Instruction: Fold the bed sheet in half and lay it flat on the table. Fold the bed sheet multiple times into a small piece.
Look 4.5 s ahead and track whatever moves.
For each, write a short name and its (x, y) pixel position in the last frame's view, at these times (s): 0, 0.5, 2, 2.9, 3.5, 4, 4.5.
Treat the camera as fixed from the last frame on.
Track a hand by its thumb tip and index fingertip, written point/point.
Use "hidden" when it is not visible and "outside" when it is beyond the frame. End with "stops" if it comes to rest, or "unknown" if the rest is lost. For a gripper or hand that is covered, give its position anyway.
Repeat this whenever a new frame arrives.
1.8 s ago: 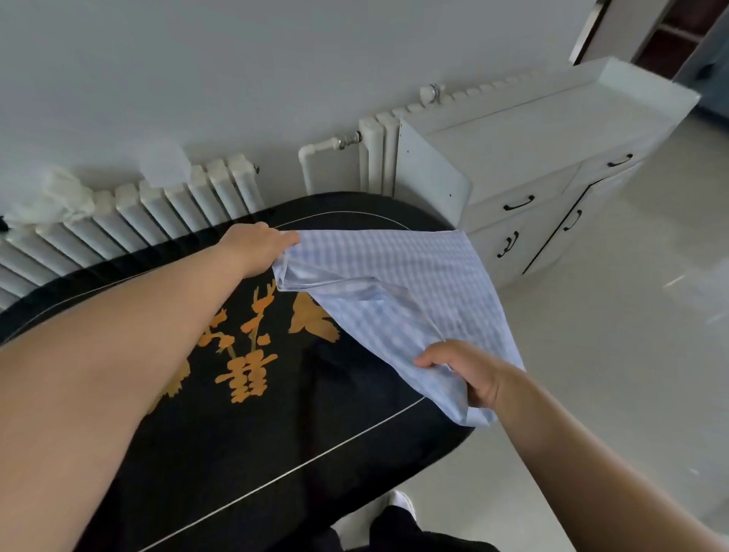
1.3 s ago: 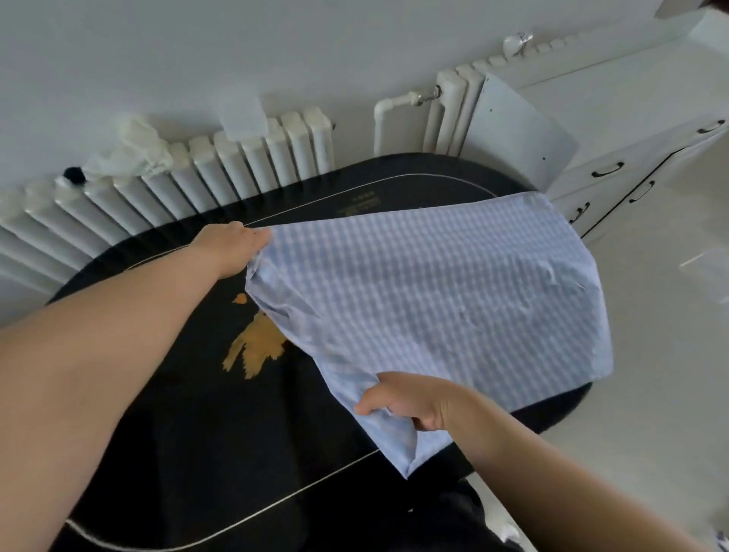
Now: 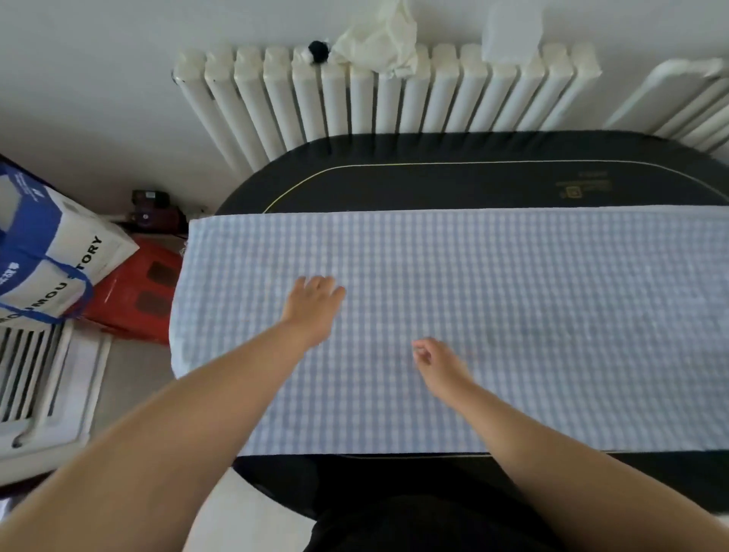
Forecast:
blue and white checked bed sheet: (456, 330) (456, 330) (456, 330) (475, 288) stops
left hand: (316, 308)/(336, 286) (550, 369)/(550, 348) (707, 428)/(705, 369) stops
right hand: (414, 353)/(409, 349) (635, 399)/(626, 391) outside outside outside outside outside

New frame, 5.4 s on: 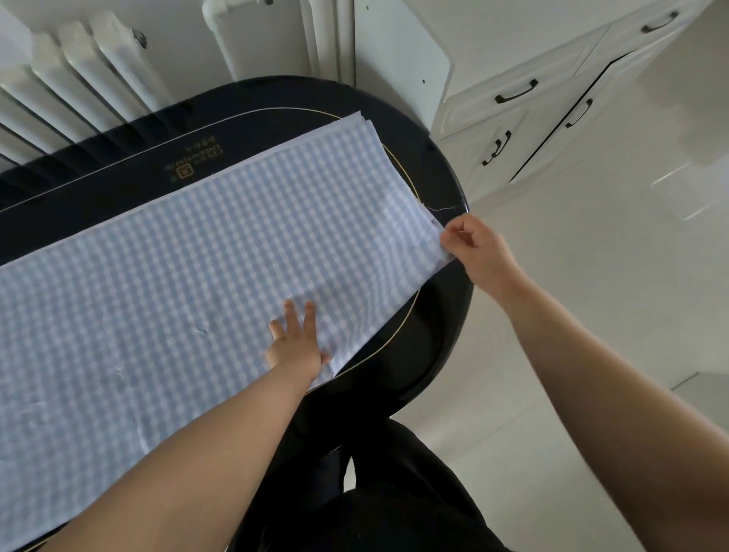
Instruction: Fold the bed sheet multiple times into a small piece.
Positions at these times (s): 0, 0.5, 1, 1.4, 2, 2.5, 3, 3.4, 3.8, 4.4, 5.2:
blue and white checked bed sheet: (211, 290) (209, 308) (231, 285) (256, 271) (318, 279) (330, 295) (324, 289) (328, 292) (323, 291) (260, 279) (95, 380)
left hand: (325, 350)/(309, 297) (330, 336)/(301, 294) (366, 274)/(346, 251) (372, 235)/(352, 213) (354, 150)/(333, 130) (364, 145)/(355, 138) (362, 136)/(352, 138) (362, 135)/(350, 133) (376, 178)/(361, 148) (413, 298)/(410, 268) (86, 386)/(95, 373)
right hand: (439, 236)/(440, 240) (455, 278)/(463, 266) (454, 285)/(452, 284) (457, 288)/(471, 292) (456, 279)/(460, 268) (456, 282)/(480, 297) (460, 283)/(475, 301) (467, 292)/(486, 301) (452, 291)/(467, 301) (475, 251)/(469, 254) (64, 482)/(93, 428)

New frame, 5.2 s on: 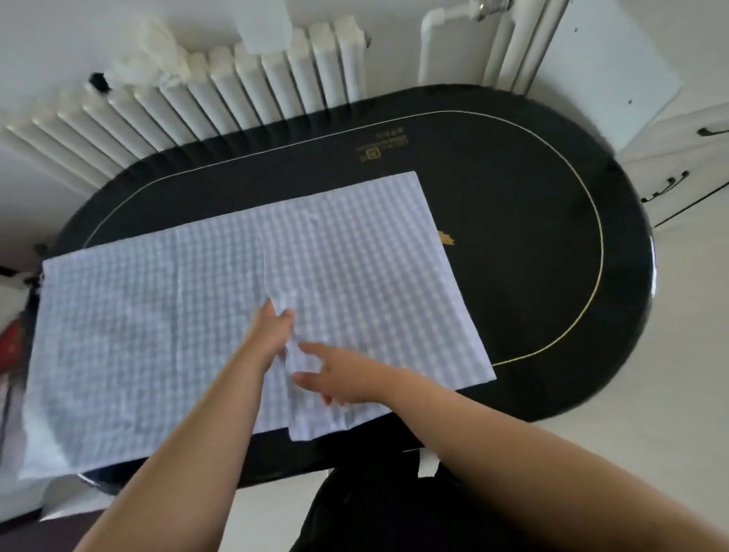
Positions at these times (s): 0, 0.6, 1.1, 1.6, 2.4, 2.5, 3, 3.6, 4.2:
blue and white checked bed sheet: (262, 313) (194, 337) (231, 327) (256, 328) (227, 338) (225, 339) (222, 341) (224, 337) (235, 330)
left hand: (288, 309)/(290, 302) (148, 349)/(141, 350) (208, 353)/(206, 374) (177, 336)/(178, 334) (81, 411)/(90, 416) (82, 420)/(92, 417) (109, 412)/(70, 416) (107, 494)/(102, 514) (128, 401)/(121, 386)
right hand: (294, 374)/(302, 342) (337, 326)/(344, 313) (414, 275)/(423, 274) (400, 304)/(411, 280) (328, 358)/(327, 333) (326, 360)/(326, 333) (308, 390)/(301, 347) (250, 432)/(243, 392) (249, 444)/(242, 396)

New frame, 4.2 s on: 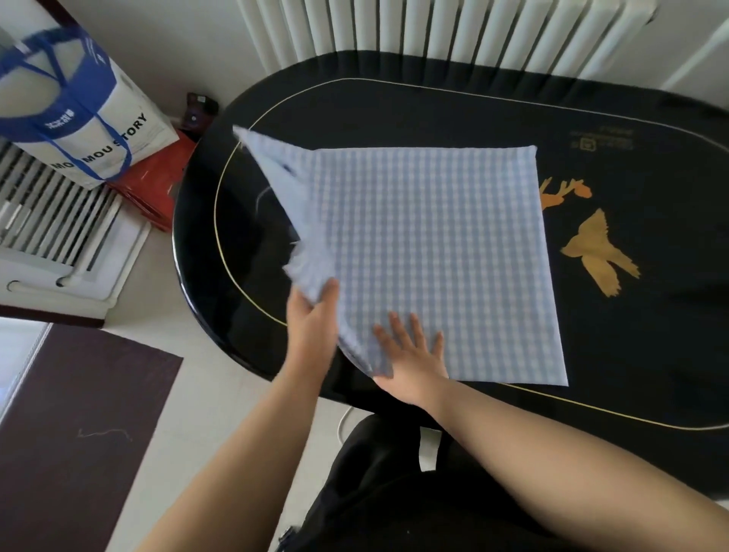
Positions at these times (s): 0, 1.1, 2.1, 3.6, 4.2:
blue and white checked bed sheet: (421, 262) (475, 264) (478, 266) (489, 282) (491, 278)
left hand: (326, 282)/(320, 264) (480, 383)/(490, 346) (489, 368)/(520, 330) (406, 279)/(392, 300) (410, 272)/(393, 293)
right hand: (372, 369)/(377, 323) (554, 320)/(549, 327) (564, 330)/(533, 290) (562, 331)/(560, 373) (565, 360)/(545, 313)

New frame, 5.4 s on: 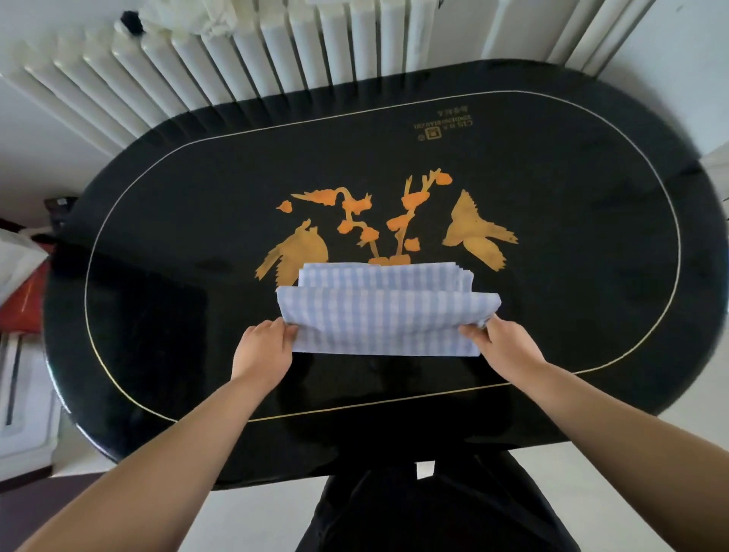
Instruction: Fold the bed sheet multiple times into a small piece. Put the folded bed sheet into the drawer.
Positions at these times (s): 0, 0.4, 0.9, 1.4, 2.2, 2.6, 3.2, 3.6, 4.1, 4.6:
blue and white checked bed sheet: (385, 311) (394, 325) (417, 359) (664, 393) outside outside outside outside outside outside
left hand: (288, 322)/(289, 338) (301, 314)/(300, 331) (332, 336)/(320, 367) (536, 353)/(531, 388) outside outside outside outside outside outside
right hand: (461, 324)/(468, 329) (479, 356)/(478, 315) (492, 335)/(496, 352) outside outside outside outside outside outside outside

